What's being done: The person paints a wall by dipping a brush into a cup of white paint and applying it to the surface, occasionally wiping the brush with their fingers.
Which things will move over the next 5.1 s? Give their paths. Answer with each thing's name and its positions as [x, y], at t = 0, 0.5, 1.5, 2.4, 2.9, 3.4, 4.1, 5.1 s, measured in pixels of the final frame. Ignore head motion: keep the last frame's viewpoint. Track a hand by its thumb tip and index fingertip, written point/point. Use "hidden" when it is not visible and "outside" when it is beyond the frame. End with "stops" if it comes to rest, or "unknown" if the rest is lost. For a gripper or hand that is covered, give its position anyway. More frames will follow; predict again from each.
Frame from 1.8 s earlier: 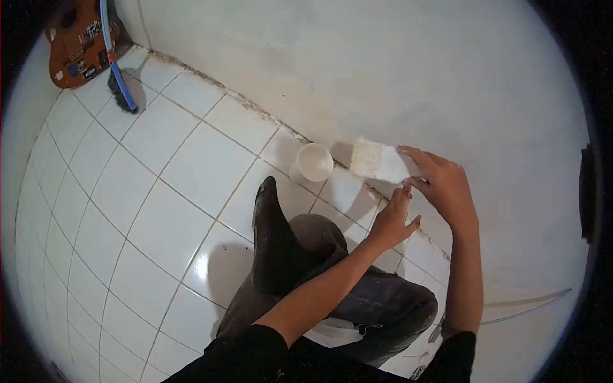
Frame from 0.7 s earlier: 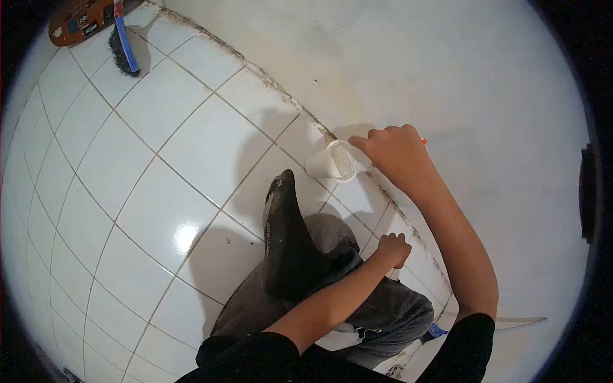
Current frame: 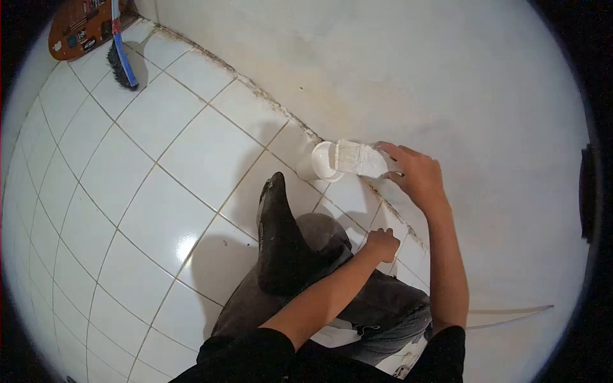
wide white paintbrush: [369, 161] [377, 173] [487, 274] [491, 257] [434, 229] [425, 227] [423, 225] [403, 169]
white paint cup: [323, 162] [323, 162] [323, 162] [323, 162] [330, 162] [321, 154] [259, 120] [261, 125]
left hand: [386, 258]/[390, 247] [382, 257]/[386, 245] [373, 255]/[375, 244] [400, 251]/[406, 242] [337, 187]/[336, 139] [326, 180]/[328, 128] [269, 143]/[256, 91] [171, 163]/[157, 145]
right hand: [389, 177]/[383, 149] [375, 192]/[385, 165] [477, 279]/[490, 281] [483, 269]/[481, 252] [425, 240]/[423, 234] [416, 240]/[418, 231] [415, 239]/[418, 229] [394, 187]/[390, 179]

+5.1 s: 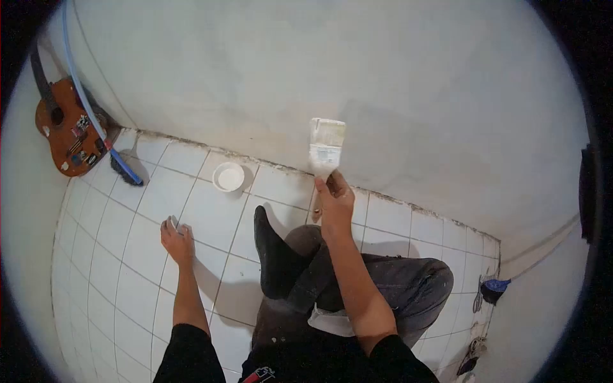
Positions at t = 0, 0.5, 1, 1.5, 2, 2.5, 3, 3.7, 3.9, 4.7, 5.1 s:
wide white paintbrush: [325, 160] [321, 128] [320, 128] [318, 133] [313, 155] [306, 162] [312, 163] [316, 149] [312, 153] [318, 151] [319, 128]
right hand: [320, 177]/[322, 173] [313, 142]/[318, 134] [312, 144]/[319, 134] [311, 146]/[315, 143] [308, 167]/[308, 165] [316, 169]/[302, 176] [308, 171]/[306, 168] [311, 158]/[311, 156] [308, 161]/[307, 161] [310, 164]/[311, 159] [314, 139]/[315, 137]

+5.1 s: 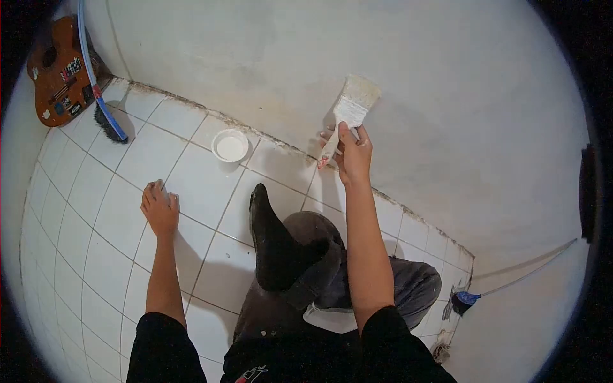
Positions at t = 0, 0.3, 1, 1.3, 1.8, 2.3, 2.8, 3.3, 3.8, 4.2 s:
wide white paintbrush: [349, 113] [337, 127] [311, 164] [311, 154] [345, 125] [311, 165] [310, 167] [326, 149] [340, 138] [316, 165]
right hand: [343, 123]/[341, 121] [331, 137]/[330, 138] [311, 167]/[304, 174] [309, 161]/[307, 164] [344, 134]/[339, 137] [312, 167]/[308, 170] [313, 163]/[303, 170] [326, 149]/[321, 151] [339, 146]/[335, 148] [319, 166]/[310, 169]

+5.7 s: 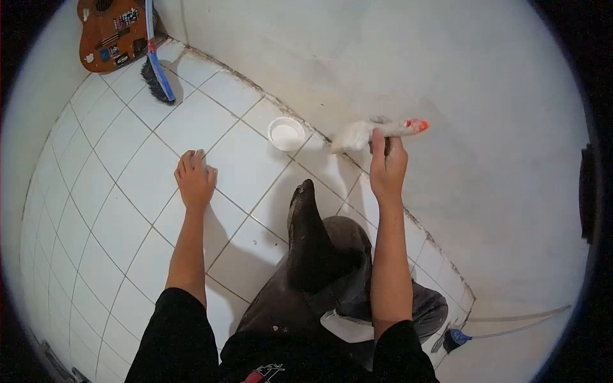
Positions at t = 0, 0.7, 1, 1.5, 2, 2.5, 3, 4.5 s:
wide white paintbrush: [368, 132] [305, 117] [297, 117] [294, 117] [294, 117] [318, 113] [382, 145] [362, 188]
right hand: [375, 131]/[375, 126] [310, 113]/[318, 116] [304, 110]/[312, 110] [300, 109]/[310, 108] [299, 109]/[309, 108] [329, 105]/[330, 111] [412, 163]/[403, 147] [366, 184]/[359, 188]

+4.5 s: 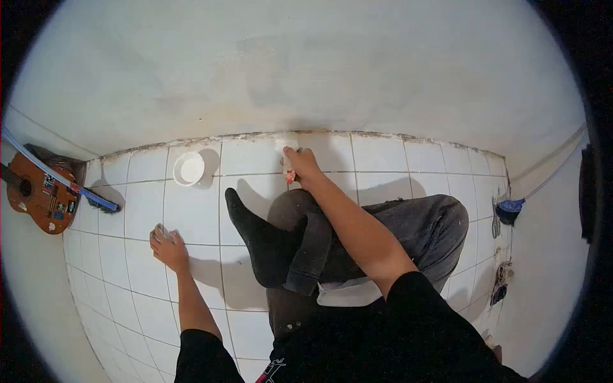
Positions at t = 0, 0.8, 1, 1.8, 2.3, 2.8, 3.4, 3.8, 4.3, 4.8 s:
wide white paintbrush: [286, 153] [273, 136] [283, 154] [286, 139] [288, 137] [288, 151] [288, 155] [287, 144] [216, 186] [219, 158]
right hand: [285, 148]/[285, 155] [270, 144]/[279, 136] [280, 147]/[282, 149] [284, 135]/[290, 130] [288, 140]/[291, 137] [288, 144]/[288, 149] [286, 146]/[289, 151] [286, 140]/[291, 138] [239, 193]/[221, 177] [234, 165]/[222, 161]

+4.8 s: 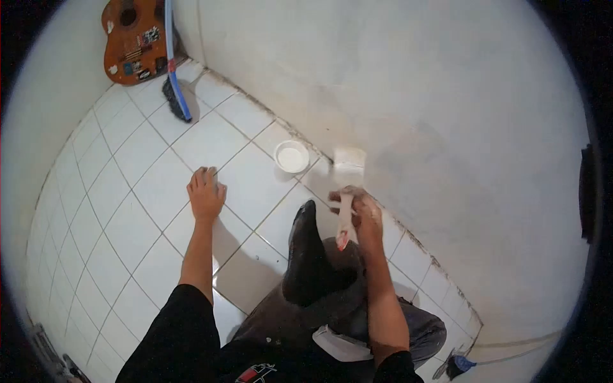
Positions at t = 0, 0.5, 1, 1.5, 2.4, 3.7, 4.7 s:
wide white paintbrush: [348, 182] [320, 138] [301, 142] [302, 140] [372, 206] [358, 207] [367, 199]
right hand: [355, 197]/[346, 185] [325, 132]/[329, 132] [305, 136]/[313, 135] [303, 136]/[313, 136] [378, 212]/[368, 201] [361, 203]/[357, 207] [366, 199]/[366, 200]

